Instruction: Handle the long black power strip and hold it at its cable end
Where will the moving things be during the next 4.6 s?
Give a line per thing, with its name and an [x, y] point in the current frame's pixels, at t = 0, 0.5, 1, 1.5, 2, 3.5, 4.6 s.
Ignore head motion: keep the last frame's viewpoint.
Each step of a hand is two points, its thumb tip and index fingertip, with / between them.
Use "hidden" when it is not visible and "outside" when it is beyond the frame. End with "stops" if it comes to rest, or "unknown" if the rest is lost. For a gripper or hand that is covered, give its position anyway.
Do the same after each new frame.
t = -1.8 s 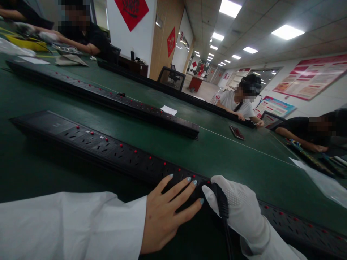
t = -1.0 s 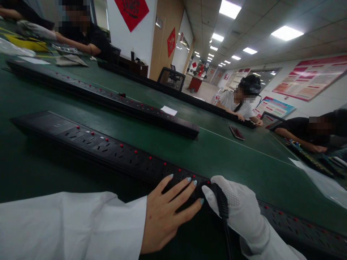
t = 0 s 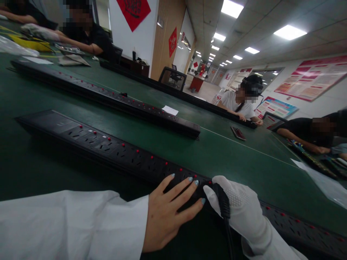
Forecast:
long black power strip: [176, 181] [176, 181] [176, 182] [176, 182] [177, 181] [182, 187] [189, 187]
black power plug with cable: [221, 196] [220, 195] [220, 195] [219, 196] [220, 194] [229, 202] [228, 192]
left hand: [179, 221]/[204, 202] [181, 220]/[204, 201] [181, 220]/[204, 202] [181, 218]/[204, 202] [190, 215]/[205, 201] [187, 214]/[207, 200] [180, 223]/[206, 205]
right hand: [209, 187]/[214, 188] [208, 187]/[215, 187] [209, 187]/[214, 188] [208, 187]/[214, 188] [210, 186]/[214, 187] [220, 192]/[221, 189] [215, 185]/[217, 190]

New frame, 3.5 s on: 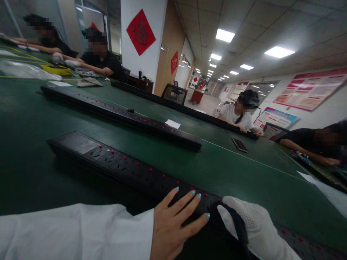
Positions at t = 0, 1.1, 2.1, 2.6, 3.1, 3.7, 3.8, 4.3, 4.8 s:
long black power strip: [185, 201] [193, 202] stops
black power plug with cable: [232, 217] [231, 207] [225, 214] stops
left hand: [191, 231]/[210, 215] [184, 241]/[209, 220] [182, 242]/[210, 220] [182, 240]/[209, 219] [182, 241]/[210, 217] [182, 241]/[210, 216] [182, 241]/[210, 216] [186, 237]/[206, 211] [186, 236]/[207, 212]
right hand: [223, 206]/[223, 203] [217, 200]/[220, 205] [214, 206]/[219, 197] [213, 206]/[216, 197] [211, 210]/[216, 198] stops

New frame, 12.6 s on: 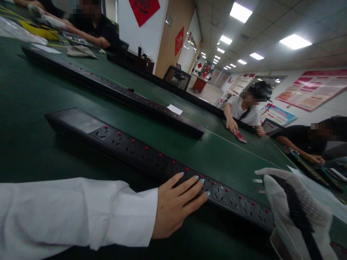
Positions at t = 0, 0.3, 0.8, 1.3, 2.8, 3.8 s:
long black power strip: [200, 187] [202, 186] [201, 184] [200, 184] [200, 184] [211, 188]
black power plug with cable: [285, 190] [250, 185] [237, 180] [213, 186] [210, 185] [224, 192]
left hand: [186, 213]/[209, 194] [190, 212]/[212, 201] [194, 197]/[212, 190] [193, 202]/[214, 191] [188, 208]/[213, 193] [186, 214]/[213, 203]
right hand: [262, 178]/[260, 173] [231, 175]/[235, 173] [218, 170]/[222, 170] [202, 175]/[212, 181] [199, 174]/[208, 181] [215, 185]/[219, 181]

